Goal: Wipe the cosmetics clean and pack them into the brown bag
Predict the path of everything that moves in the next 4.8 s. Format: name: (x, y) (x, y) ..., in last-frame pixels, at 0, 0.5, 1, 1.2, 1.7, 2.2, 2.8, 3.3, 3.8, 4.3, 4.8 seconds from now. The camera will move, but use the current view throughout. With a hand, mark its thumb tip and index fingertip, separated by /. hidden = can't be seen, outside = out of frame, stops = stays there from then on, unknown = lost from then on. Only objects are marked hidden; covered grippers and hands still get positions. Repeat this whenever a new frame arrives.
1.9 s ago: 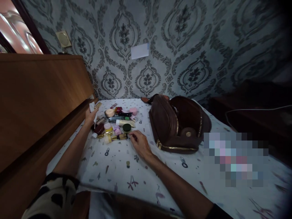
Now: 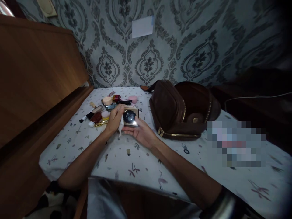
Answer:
white wipe: (121, 127) (121, 125) (125, 118) (121, 125) (122, 123) (120, 123) (124, 120) (122, 117) (126, 109) (128, 110) (135, 108)
left hand: (125, 105)/(126, 113) (124, 104)/(132, 112) (128, 108)/(130, 106) (121, 104)/(121, 114) (124, 106)/(127, 109) (121, 105)/(125, 113) (126, 109)/(130, 109) (122, 106)/(119, 115) (121, 105)/(122, 113) (124, 107)/(123, 115) (130, 112)/(133, 115)
right hand: (133, 114)/(129, 117) (133, 119)/(127, 125) (132, 115)/(132, 115) (129, 118)/(125, 120) (132, 117)/(133, 116) (131, 118)/(129, 117) (133, 116)/(136, 114) (135, 113)/(132, 116) (132, 118)/(132, 121) (129, 121)/(133, 117) (135, 115)/(136, 118)

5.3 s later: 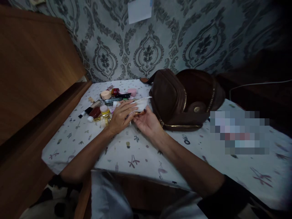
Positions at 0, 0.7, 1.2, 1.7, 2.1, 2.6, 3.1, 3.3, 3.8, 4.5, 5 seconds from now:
white wipe: (141, 105) (127, 103) (142, 100) (129, 108) (129, 108) (126, 105) (130, 110) (134, 113) (136, 116) (136, 116) (129, 109)
square gold and black compact: (138, 113) (133, 106) (139, 112) (134, 108) (135, 109) (134, 108) (183, 69) (200, 63) (184, 81) hidden hidden
left hand: (135, 113)/(140, 109) (126, 104)/(129, 96) (134, 112)/(140, 104) (137, 115)/(136, 105) (128, 110)/(130, 103) (126, 111)/(128, 96) (131, 110)/(132, 104) (131, 112)/(133, 107) (132, 115)/(134, 109) (132, 116)/(136, 111) (127, 111)/(130, 105)
right hand: (144, 103)/(140, 102) (133, 109)/(136, 110) (139, 102)/(136, 105) (134, 105)/(131, 109) (138, 101)/(135, 107) (136, 104)/(135, 97) (190, 68)/(201, 43) (202, 68)/(201, 44) (183, 85)/(180, 80) (183, 92)/(179, 89) (144, 107)/(155, 118)

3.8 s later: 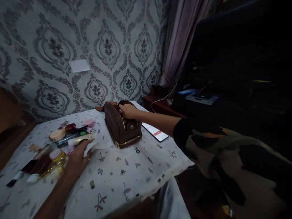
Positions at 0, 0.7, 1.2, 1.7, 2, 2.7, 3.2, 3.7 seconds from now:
white wipe: (95, 147) (95, 147) (86, 144) (65, 135) (28, 144) hidden hidden hidden
small pale yellow jar: (58, 173) (58, 173) (58, 173) (58, 173) (58, 173) (58, 173) (49, 179) (61, 139)
left hand: (90, 148)/(92, 141) (91, 149)/(94, 142) (84, 146)/(86, 138) (58, 139)/(60, 136) (27, 147)/(29, 143) (44, 149)/(37, 155) (41, 152)/(34, 159) (39, 153)/(36, 159)
right hand: (121, 112)/(120, 109) (123, 117)/(121, 115) (93, 140)/(104, 146) (79, 156)/(90, 159) (80, 156)/(91, 162) (63, 187)/(59, 186) (43, 190)/(39, 183) (52, 146)/(52, 139)

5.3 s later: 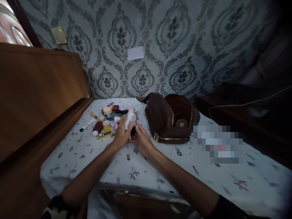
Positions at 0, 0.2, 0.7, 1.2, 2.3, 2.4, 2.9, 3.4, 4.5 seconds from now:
white wipe: (130, 118) (138, 125) (123, 126) (129, 132) (125, 123) (120, 125) (132, 123) (136, 126) (129, 128)
foundation bottle with black cap: (134, 123) (133, 126) (130, 135) (140, 122) (134, 135) (135, 137) (137, 136) (139, 136) (134, 137)
left hand: (132, 122)/(132, 114) (142, 133)/(144, 123) (122, 115)/(121, 124) (131, 120)/(133, 126) (126, 117)/(125, 125) (123, 116)/(121, 123) (127, 119)/(129, 123) (130, 121)/(131, 125) (126, 116)/(131, 127)
right hand: (134, 125)/(131, 123) (136, 125)/(132, 123) (129, 130)/(125, 129) (134, 127)/(132, 129) (135, 133)/(130, 141) (136, 133)/(131, 142) (137, 131)/(133, 140) (139, 132)/(133, 139) (134, 137)/(131, 142)

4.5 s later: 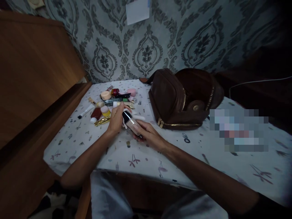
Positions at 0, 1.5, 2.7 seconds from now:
white wipe: (128, 114) (134, 99) (139, 113)
foundation bottle with black cap: (132, 124) (138, 112) (142, 107)
left hand: (123, 100)/(130, 112) (135, 110)/(136, 97) (141, 115)/(142, 102)
right hand: (133, 124)/(131, 129) (135, 124)/(136, 111) (141, 117)/(142, 113)

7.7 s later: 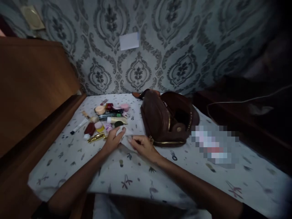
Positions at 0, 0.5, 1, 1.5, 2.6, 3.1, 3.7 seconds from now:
white wipe: (125, 139) (92, 117) (87, 118) (83, 120) (126, 119) (107, 122) (120, 128)
amber bottle with white cap: (89, 130) (89, 130) (88, 129) (87, 129) hidden (118, 134) (126, 124)
left hand: (125, 128)/(123, 135) (86, 111)/(90, 116) unknown
right hand: (127, 139)/(135, 148) (120, 135)/(124, 146) (121, 135)/(124, 145) (119, 137)/(122, 147) (130, 132)/(124, 132) (124, 135)/(123, 137) (129, 128)/(131, 129)

